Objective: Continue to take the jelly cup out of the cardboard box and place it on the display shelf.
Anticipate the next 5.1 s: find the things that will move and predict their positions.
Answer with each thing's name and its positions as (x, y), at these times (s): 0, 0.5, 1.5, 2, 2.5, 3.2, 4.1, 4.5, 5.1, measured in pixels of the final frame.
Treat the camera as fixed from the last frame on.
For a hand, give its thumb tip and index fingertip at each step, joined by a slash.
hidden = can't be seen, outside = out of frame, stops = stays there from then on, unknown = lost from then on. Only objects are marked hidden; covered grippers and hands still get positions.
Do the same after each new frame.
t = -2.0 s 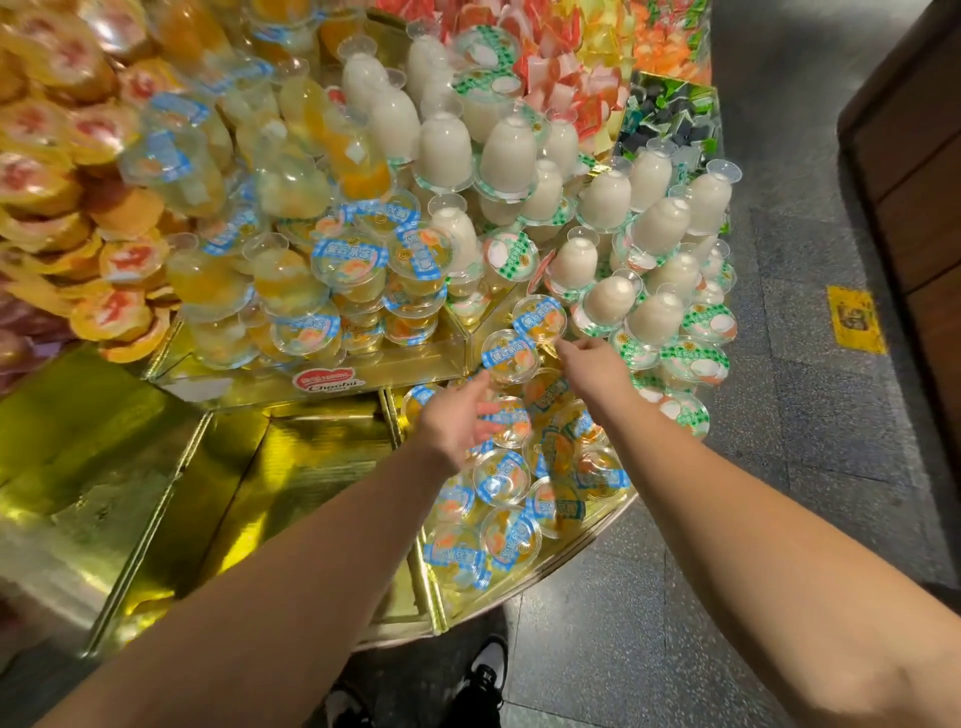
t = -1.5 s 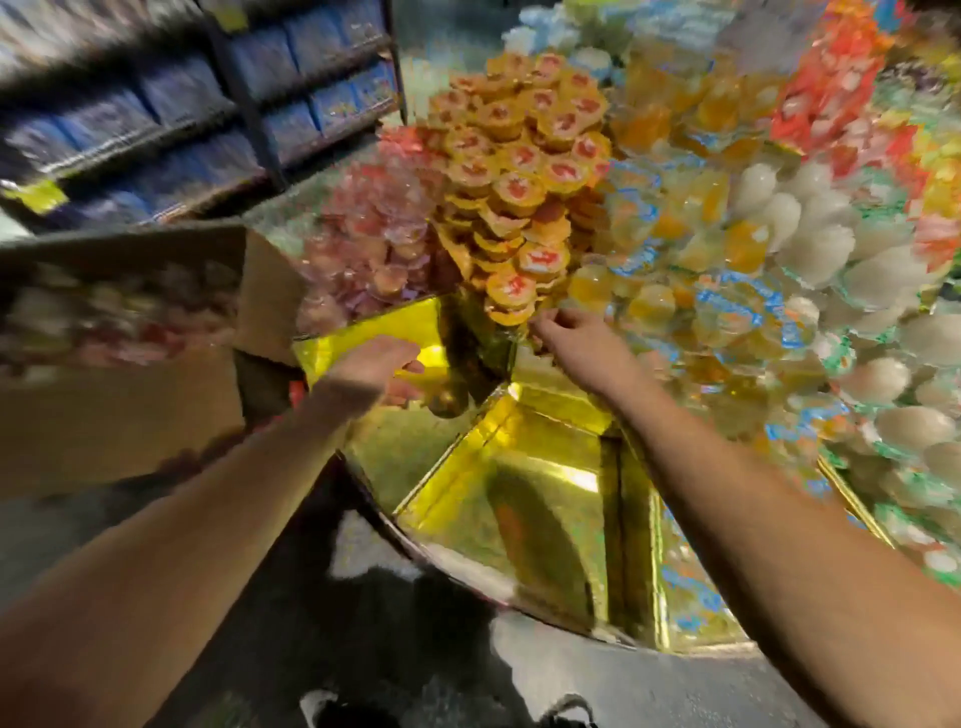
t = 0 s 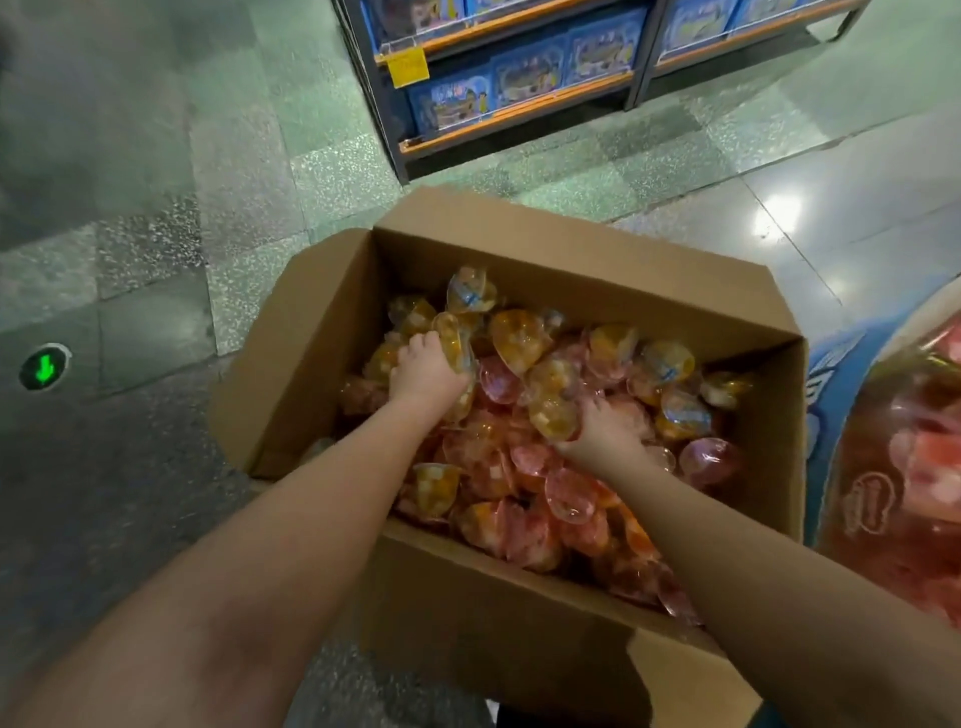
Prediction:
yellow jelly cup with blue label: (452, 342) (464, 361) outside hidden hidden outside outside outside hidden
yellow jelly cup with blue label: (554, 414) (554, 410) outside hidden hidden outside outside outside hidden
left hand: (471, 369)/(432, 330) (476, 372)/(447, 334) outside unknown
right hand: (546, 440)/(580, 393) (543, 442)/(577, 396) outside unknown

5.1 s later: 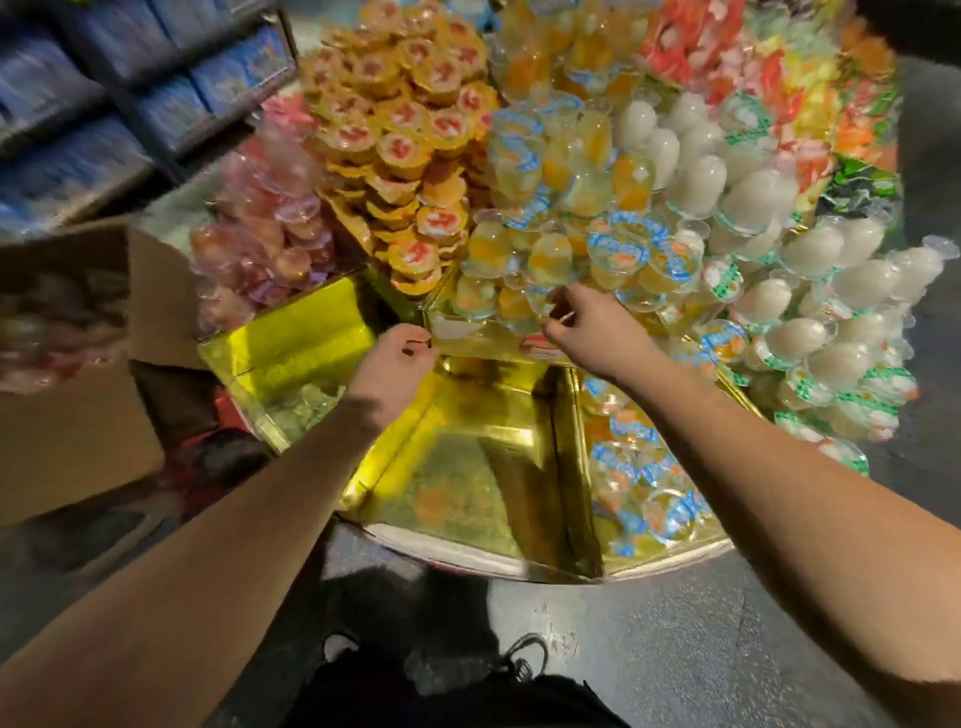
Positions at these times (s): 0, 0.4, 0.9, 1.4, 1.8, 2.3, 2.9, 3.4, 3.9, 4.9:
yellow jelly cup with blue label: hidden hidden outside outside outside outside outside outside (370, 428) (711, 410)
yellow jelly cup with blue label: hidden hidden (89, 284) (89, 284) (82, 285) (99, 284) outside (96, 424) (474, 461) (762, 392)
left hand: (432, 347)/(426, 335) (35, 409)/(31, 398) outside outside outside outside outside outside (383, 474)/(366, 414) (740, 419)/(692, 391)
right hand: (544, 323)/(549, 304) (123, 360)/(138, 337) outside (16, 303)/(45, 293) (75, 297)/(97, 268) (107, 294)/(105, 266) outside (57, 461)/(104, 410) (444, 491)/(477, 450) (741, 397)/(764, 388)

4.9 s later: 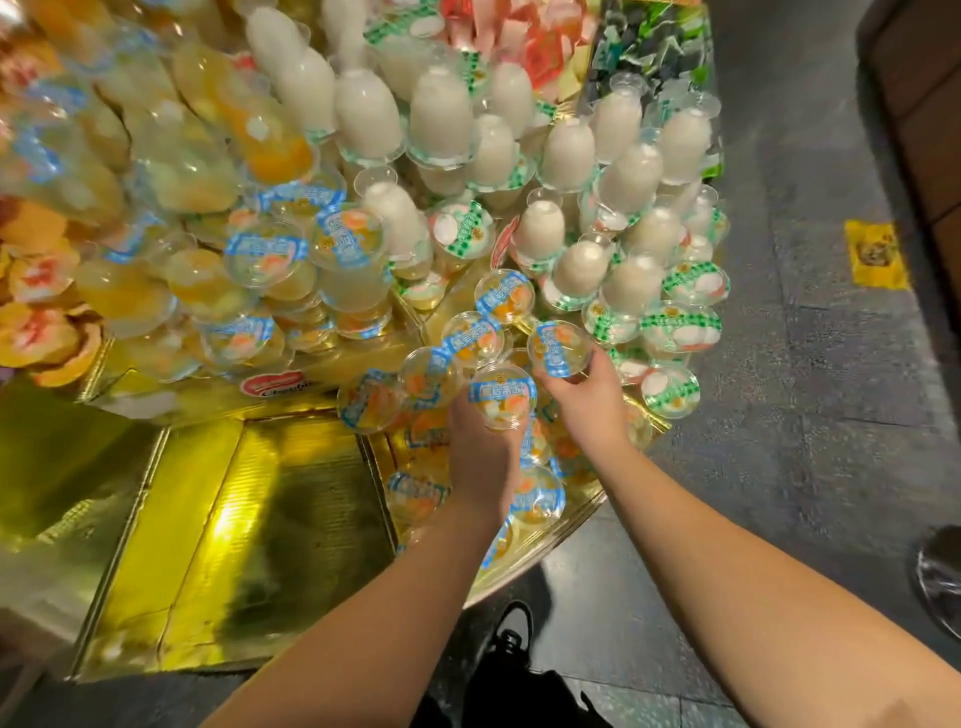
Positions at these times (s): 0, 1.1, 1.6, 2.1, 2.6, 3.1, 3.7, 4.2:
yellow jelly cup with blue label: (502, 396) (511, 379) (517, 378) (513, 378) (516, 379) (510, 379) (508, 383) hidden
yellow jelly cup with blue label: (560, 350) (547, 333) stops
left hand: (529, 401)/(479, 377) (519, 399)/(484, 370) (541, 398)/(474, 378) (519, 393)/(513, 396) (516, 382)/(526, 378) (495, 388)/(492, 381) (508, 387)/(505, 402) (66, 469)/(65, 469)
right hand: (533, 368)/(566, 341) (525, 355)/(555, 325) (557, 382)/(558, 342) (544, 372)/(544, 378) (552, 334)/(555, 359) (544, 346)/(539, 367) (567, 345)/(567, 377) (107, 353)/(149, 369)

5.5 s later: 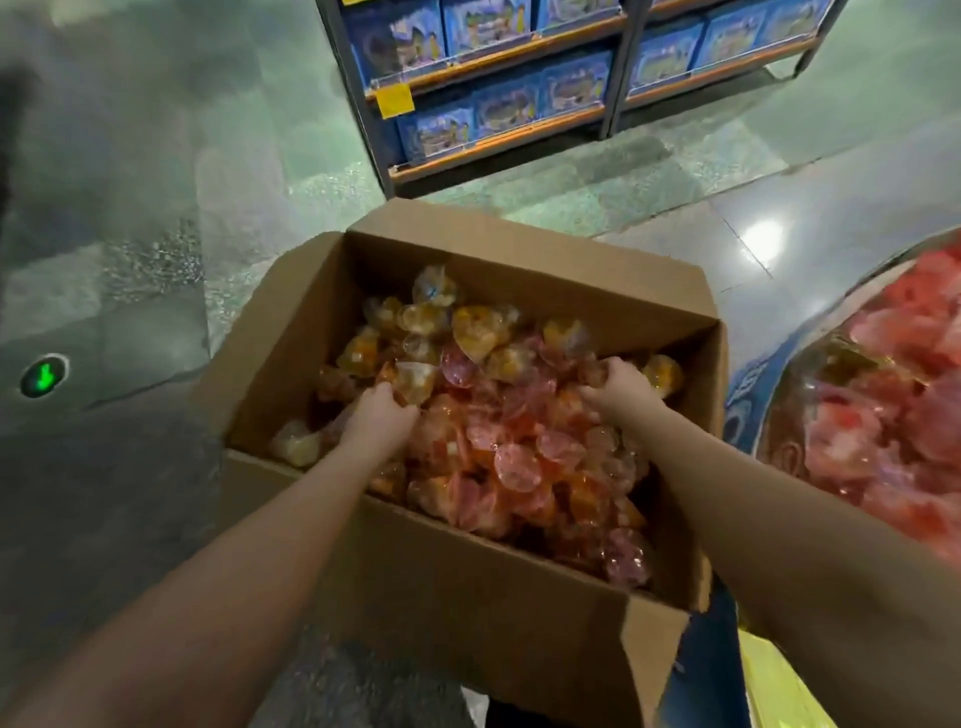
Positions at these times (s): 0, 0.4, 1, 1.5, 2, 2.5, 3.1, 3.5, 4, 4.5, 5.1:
yellow jelly cup with blue label: (413, 381) (414, 371) (405, 430) outside hidden hidden outside outside outside outside hidden
yellow jelly cup with blue label: (565, 339) (561, 332) (584, 404) outside hidden hidden hidden hidden hidden hidden hidden
left hand: (413, 401)/(397, 391) (436, 375)/(393, 370) (432, 438)/(401, 421) outside unknown
right hand: (575, 384)/(601, 366) (544, 347)/(588, 330) (568, 409)/(614, 378) outside unknown

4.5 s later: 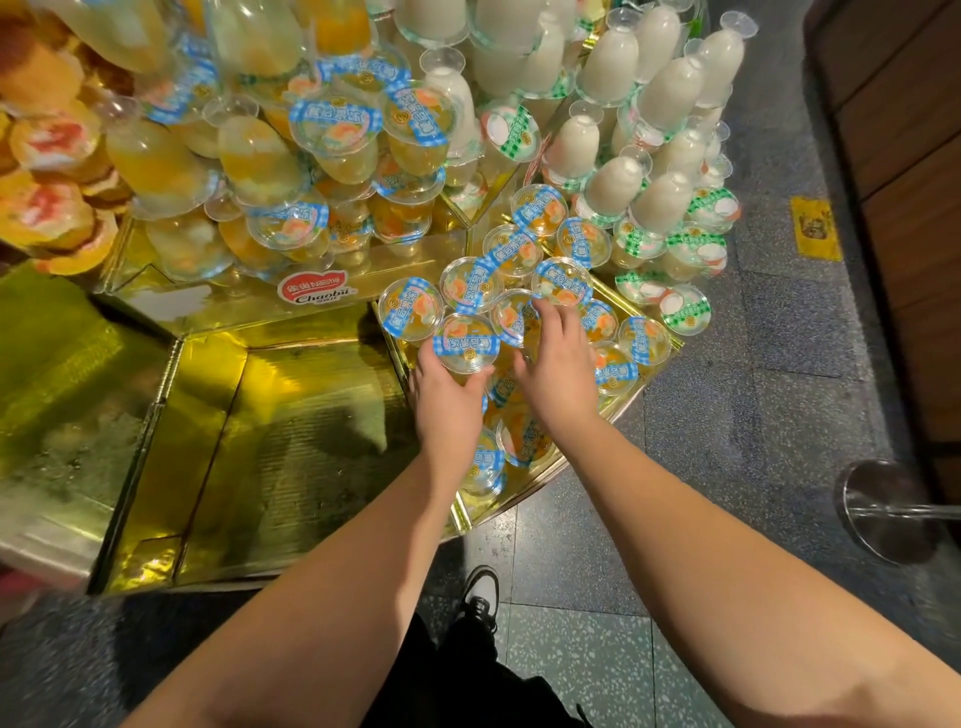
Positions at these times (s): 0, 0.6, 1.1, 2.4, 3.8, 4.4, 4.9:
yellow jelly cup with blue label: hidden hidden hidden hidden outside outside (193, 577)
yellow jelly cup with blue label: hidden hidden hidden outside outside outside (338, 525)
left hand: (492, 366)/(433, 335) (334, 416)/(303, 384) outside outside outside outside (228, 631)/(192, 545)
right hand: (515, 354)/(536, 302) (450, 335)/(455, 298) outside outside outside outside (292, 597)/(328, 512)

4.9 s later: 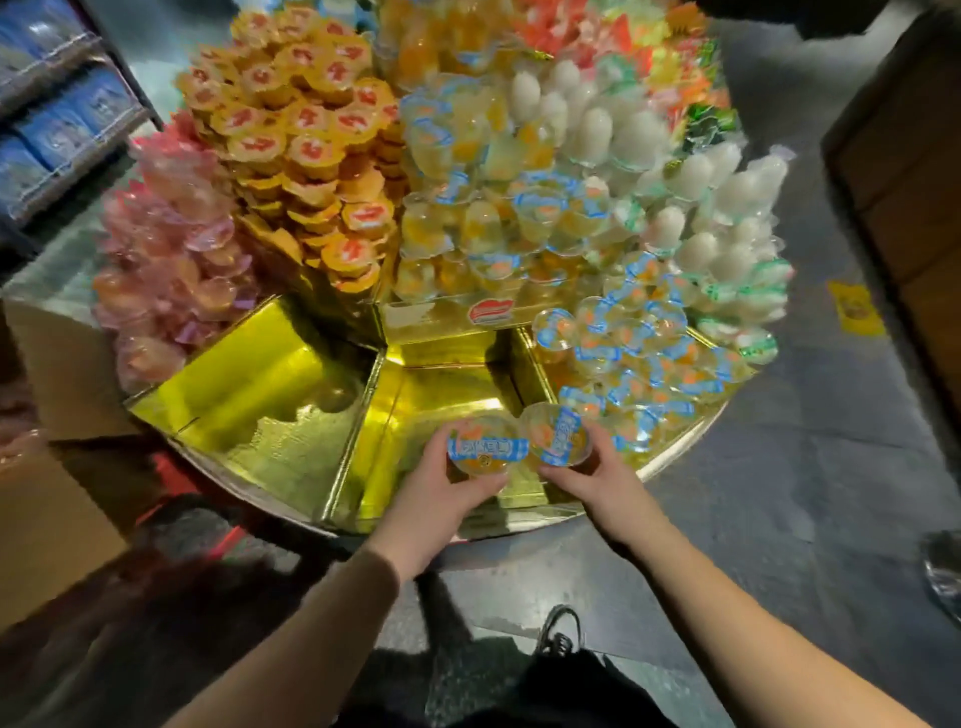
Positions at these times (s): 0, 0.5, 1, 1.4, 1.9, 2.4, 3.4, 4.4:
yellow jelly cup with blue label: (485, 446) (695, 384) (689, 358) (682, 355) (674, 357) (673, 355) hidden hidden
yellow jelly cup with blue label: (556, 435) (759, 378) (726, 332) (707, 329) (705, 331) (703, 332) hidden hidden
left hand: (507, 479)/(483, 428) (727, 404)/(681, 374) (714, 366)/(669, 354) (705, 365)/(663, 352) (689, 375)/(647, 362) (687, 369)/(643, 361) (212, 412)/(190, 398) outside
right hand: (536, 471)/(553, 424) (744, 405)/(756, 374) (714, 354)/(724, 331) (697, 352)/(705, 324) (700, 353)/(709, 320) (699, 354)/(710, 324) (303, 332)/(307, 324) outside

